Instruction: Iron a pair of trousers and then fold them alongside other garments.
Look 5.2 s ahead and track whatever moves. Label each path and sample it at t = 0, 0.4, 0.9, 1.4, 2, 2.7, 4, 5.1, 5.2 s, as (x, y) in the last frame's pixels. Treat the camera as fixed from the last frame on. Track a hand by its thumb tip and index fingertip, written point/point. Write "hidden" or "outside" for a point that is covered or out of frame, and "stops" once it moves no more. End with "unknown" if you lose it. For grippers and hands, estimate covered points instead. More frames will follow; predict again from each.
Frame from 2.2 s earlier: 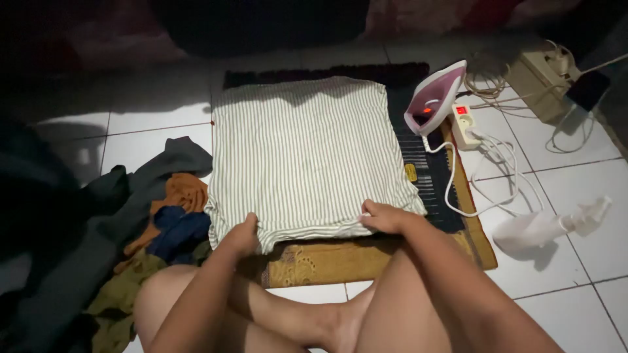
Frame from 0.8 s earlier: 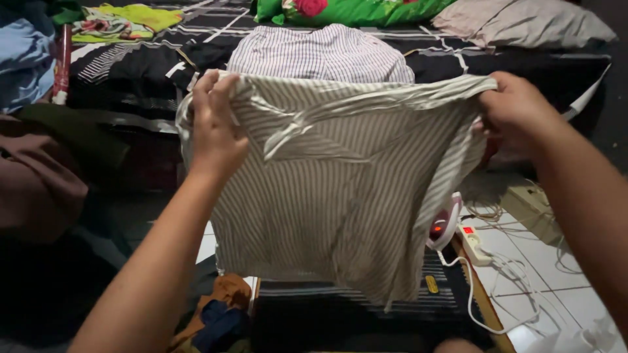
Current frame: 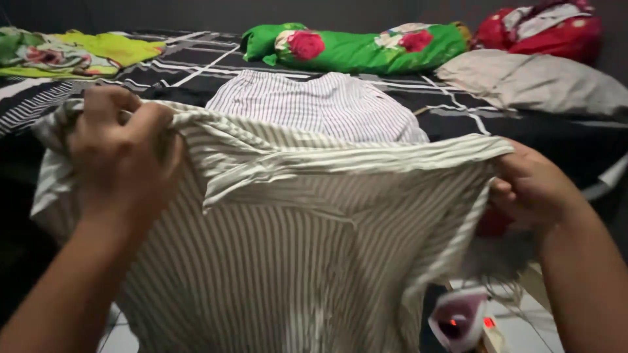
white and olive striped shirt: (285, 235) (328, 141) (324, 140) (342, 259) stops
left hand: (177, 138)/(167, 120) (228, 67)/(214, 24) (241, 111)/(224, 105) (270, 149)/(259, 125) outside outside outside outside outside
right hand: (489, 156)/(478, 150) (392, 84)/(423, 51) (373, 111)/(380, 104) (342, 115)/(339, 114) (194, 348)/outside outside outside/(452, 312) outside/(417, 352) outside/(421, 342)

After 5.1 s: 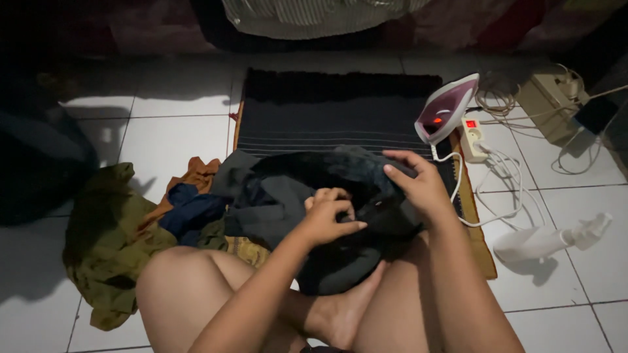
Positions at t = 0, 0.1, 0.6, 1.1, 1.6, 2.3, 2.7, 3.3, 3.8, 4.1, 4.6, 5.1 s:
dark grey trousers: (324, 216) (324, 216) (324, 215) (313, 230) (314, 230) (302, 234) (301, 238) (305, 237) stops
left hand: (361, 228)/(350, 217) (358, 229)/(347, 213) (329, 201)/(332, 201) (309, 188)/(303, 187) (315, 194)/(312, 194) (312, 208)/(308, 209) (311, 213)/(304, 212) (301, 216)/(299, 212) (280, 201)/(277, 200) (291, 196)/(287, 194) (284, 200)/(279, 201) (283, 198)/(278, 190)
right hand: (386, 171)/(382, 160) (388, 167)/(389, 153) (342, 218)/(349, 202) (322, 207)/(333, 198) (329, 209)/(338, 197) (337, 226)/(334, 210) (321, 187)/(319, 183) (296, 184)/(287, 177) (304, 224)/(315, 211) (314, 222)/(319, 212) (314, 217)/(310, 201) (319, 189)/(311, 177)

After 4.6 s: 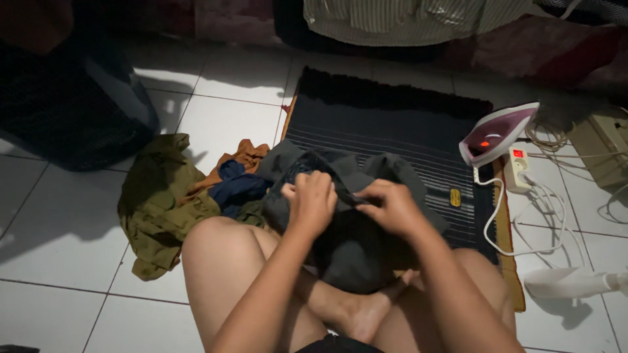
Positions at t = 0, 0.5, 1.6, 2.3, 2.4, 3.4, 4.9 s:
dark grey trousers: (353, 221) (360, 220) (364, 220) (380, 226) (382, 229) (399, 131) (419, 44)
left hand: (333, 186)/(327, 187) (336, 183)/(332, 175) (356, 160)/(349, 168) (377, 174)/(370, 178) (383, 181)/(364, 185) outside outside
right hand: (359, 207)/(357, 191) (371, 180)/(364, 168) (374, 185)/(368, 176) (394, 178)/(379, 157) (398, 192)/(378, 175) (550, 98)/(551, 95) outside

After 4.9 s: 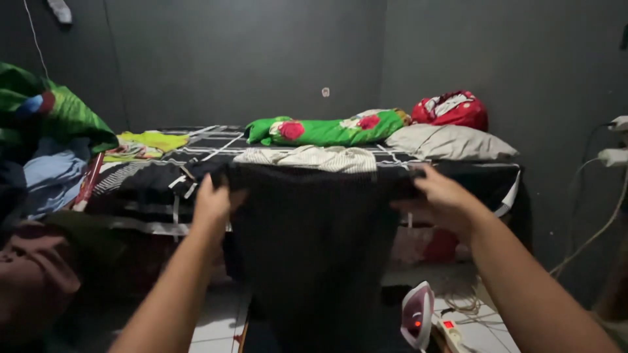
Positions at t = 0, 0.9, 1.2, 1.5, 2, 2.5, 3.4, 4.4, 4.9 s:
dark grey trousers: (314, 250) (318, 173) (332, 224) (310, 225) (313, 185) outside outside outside outside
left hand: (225, 175)/(232, 171) (200, 81)/(190, 83) (220, 117)/(201, 127) (223, 114)/(221, 120) (202, 119)/(210, 122) outside outside outside outside
right hand: (414, 189)/(405, 175) (416, 64)/(416, 64) (416, 113)/(414, 120) (391, 147)/(382, 134) (414, 111)/(403, 116) (398, 343)/(389, 339) outside outside outside

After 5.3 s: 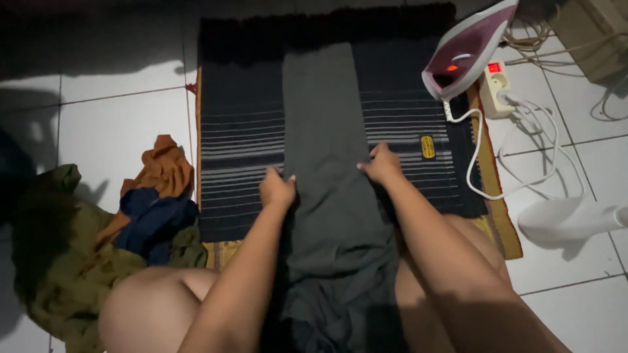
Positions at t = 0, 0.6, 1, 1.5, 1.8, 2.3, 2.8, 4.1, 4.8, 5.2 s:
dark grey trousers: (334, 211) (338, 216) (331, 212) (341, 230) (315, 290) stops
white spray bottle: (569, 221) (569, 221) (569, 221) (569, 221) (569, 221) (601, 194) (484, 140) (449, 346) (416, 229) (443, 347)
left hand: (294, 177)/(277, 175) (305, 169)/(288, 159) (264, 145)/(272, 152) (337, 139)/(330, 129) (497, 157)/(489, 134) (605, 213)/(599, 163) (501, 141)/(465, 94) (441, 286)/(391, 261) (418, 160)/(416, 149) (413, 275)/(404, 256)
right hand: (358, 168)/(375, 156) (353, 154)/(368, 142) (340, 197)/(337, 192) (392, 150)/(386, 139) (543, 185)/(565, 173) (561, 195)/outside (468, 141)/(483, 96) (410, 280)/(423, 274) (389, 161)/(396, 164) (380, 269)/(383, 265)

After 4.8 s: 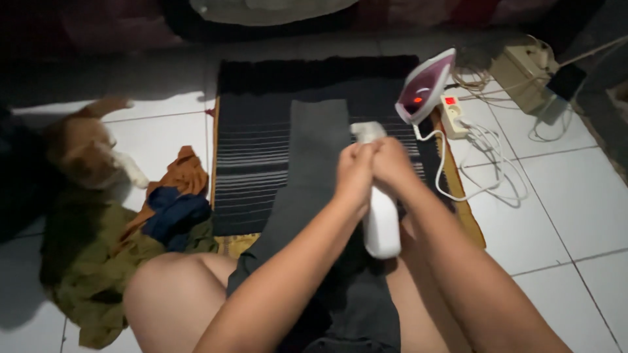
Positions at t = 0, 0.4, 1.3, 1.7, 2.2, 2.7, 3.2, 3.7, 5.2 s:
white spray bottle: (378, 201) (400, 279) (425, 318) (413, 223) (393, 179) (508, 171) (508, 180) (509, 195) (509, 195)
purple and white iron: (425, 88) (425, 88) (425, 88) (425, 88) (425, 88) (425, 88) (425, 88) (425, 88) (391, 77)
left hand: (375, 145)/(375, 144) (374, 214)/(369, 217) (370, 274)/(374, 262) (392, 162)/(400, 157) (404, 135)/(398, 121) (514, 183)/(515, 157) (519, 187)/(517, 163) (474, 173)/(466, 136) (402, 116)/(384, 94)
right hand: (356, 151)/(361, 156) (351, 229)/(354, 231) (365, 283)/(369, 288) (385, 167)/(373, 167) (396, 134)/(408, 122) (502, 161)/(519, 151) (501, 174)/(523, 165) (511, 188)/(551, 182) (386, 93)/(395, 90)

